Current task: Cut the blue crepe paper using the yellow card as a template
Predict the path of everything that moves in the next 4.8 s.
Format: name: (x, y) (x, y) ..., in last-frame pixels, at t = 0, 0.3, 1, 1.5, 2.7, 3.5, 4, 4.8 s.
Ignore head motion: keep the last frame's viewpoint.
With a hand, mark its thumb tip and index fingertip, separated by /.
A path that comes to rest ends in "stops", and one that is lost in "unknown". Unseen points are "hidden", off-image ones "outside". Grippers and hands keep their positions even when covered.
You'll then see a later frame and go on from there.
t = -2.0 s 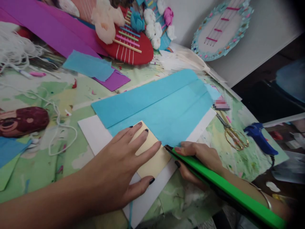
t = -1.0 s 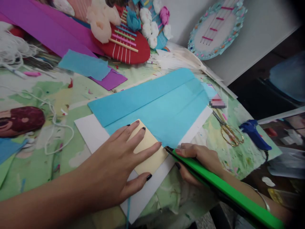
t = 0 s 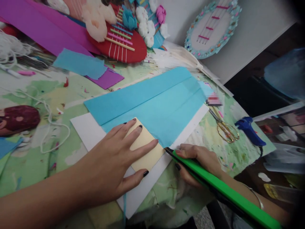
green utility knife: (218, 186) (219, 188) (216, 174) (208, 173) (151, 84) (138, 101) (141, 103) (142, 102)
yellow card: (142, 155) (142, 156) (143, 157) (139, 156) (149, 153) (151, 152) stops
left hand: (141, 166)/(158, 143) (142, 165)/(158, 142) (141, 167)/(158, 143) (140, 167)/(150, 136) (149, 172)/(149, 137) (150, 167)/(146, 135) stops
right hand: (182, 160)/(181, 159) (183, 161)/(182, 159) (186, 152)/(188, 139) (179, 147)/(175, 137) (127, 92)/(121, 95) (119, 114)/(122, 117) (121, 118)/(122, 119) (124, 117)/(125, 118)

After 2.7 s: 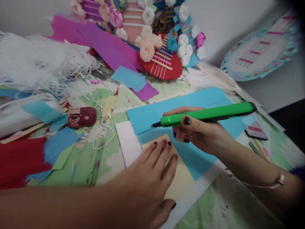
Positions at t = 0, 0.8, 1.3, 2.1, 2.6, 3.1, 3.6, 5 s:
green utility knife: (206, 115) (180, 123) (182, 125) (183, 124) (184, 124) (186, 124) stops
left hand: (176, 202)/(178, 159) (177, 195)/(175, 156) stops
right hand: (181, 119)/(167, 116) (158, 131)/(158, 133) (158, 134)/(158, 135) (160, 134)/(160, 134) (161, 133)/(160, 134) (162, 132)/(162, 134) stops

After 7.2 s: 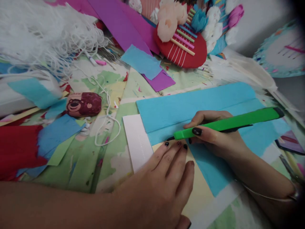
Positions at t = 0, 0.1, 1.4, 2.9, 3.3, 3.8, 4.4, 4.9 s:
green utility knife: (225, 125) (225, 125) (231, 125) (229, 128) (229, 129) (231, 127) (232, 126) (233, 124)
right hand: (189, 128)/(188, 132) (189, 129)/(188, 132) (199, 128)/(194, 131) (193, 131)/(191, 133) (192, 133)/(191, 132) (193, 131)/(192, 131) (196, 129)/(193, 130) (199, 129)/(195, 130)

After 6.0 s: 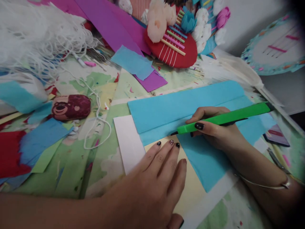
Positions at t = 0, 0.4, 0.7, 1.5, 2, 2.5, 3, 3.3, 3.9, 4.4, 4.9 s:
green utility knife: (223, 119) (223, 118) (223, 118) (226, 117) (227, 116) (227, 115) (225, 110) (231, 110) (252, 179) (246, 196) (243, 195)
yellow card: (189, 188) (189, 188) (189, 188) (189, 188) (190, 188) (191, 189) (199, 212) (152, 215) (100, 221) stops
large blue crepe paper sheet: (192, 109) (192, 109) (192, 109) (192, 109) (192, 109) (192, 109) (192, 109) (192, 109) (192, 109) (192, 109) (209, 130)
left hand: (182, 211)/(185, 163) (183, 214)/(185, 164) (183, 212)/(186, 163) (182, 212)/(185, 163) (182, 214)/(185, 164) (183, 213)/(186, 163) outside/(182, 169) outside/(159, 169) (190, 227)/(194, 192) (188, 210)/(195, 197) (188, 205)/(201, 197)
right hand: (193, 124)/(190, 126) (194, 123)/(190, 125) (194, 123)/(191, 125) (195, 123)/(193, 125) (197, 120)/(196, 124) (197, 119)/(198, 125) (210, 106)/(213, 114) (222, 101)/(210, 106) (231, 187)/(219, 171) (224, 214)/(212, 186) (223, 211)/(211, 183)

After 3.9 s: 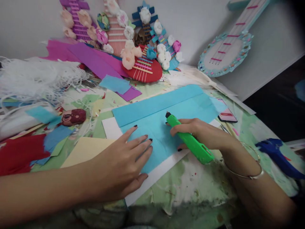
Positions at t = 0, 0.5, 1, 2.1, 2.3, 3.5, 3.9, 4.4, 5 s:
green utility knife: (189, 138) (184, 148) (184, 148) (187, 159) (187, 154) (189, 140) (180, 138) (176, 139) (177, 137)
large blue crepe paper sheet: (162, 121) (162, 121) (163, 115) (162, 116) (162, 115) (166, 111) (166, 115) (167, 113) (170, 112)
left hand: (149, 169)/(154, 152) (145, 157)/(154, 154) (145, 154)/(154, 150) (147, 153)/(154, 148) (148, 151)/(153, 146) (140, 135)/(146, 130) (135, 130)/(132, 104) (125, 118)/(124, 108) (124, 141)/(139, 107)
right hand: (179, 147)/(172, 139) (174, 161)/(167, 148) (173, 160)/(167, 147) (175, 149)/(179, 154) (174, 145)/(172, 147) (177, 133)/(170, 131) (172, 134)/(166, 131) (175, 134)/(167, 135) (178, 133)/(165, 130)

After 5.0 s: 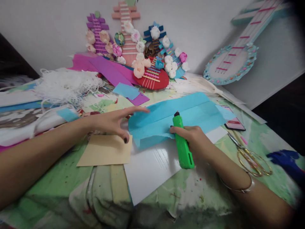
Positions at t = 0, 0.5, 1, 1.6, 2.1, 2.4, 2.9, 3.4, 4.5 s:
left hand: (133, 141)/(148, 111) (140, 132)/(142, 98) (139, 128)/(144, 104) (141, 126)/(143, 113) (136, 132)/(143, 118) (133, 130)/(144, 118) (136, 130)/(142, 119) (141, 129)/(143, 134) (143, 126)/(145, 128)
right hand: (183, 138)/(170, 134) (180, 131)/(174, 127) (176, 132)/(169, 130) (175, 133)/(168, 130) (177, 133)/(169, 130) (176, 133)/(169, 130) (176, 133)/(169, 130) (177, 132)/(169, 129) (177, 131)/(170, 128)

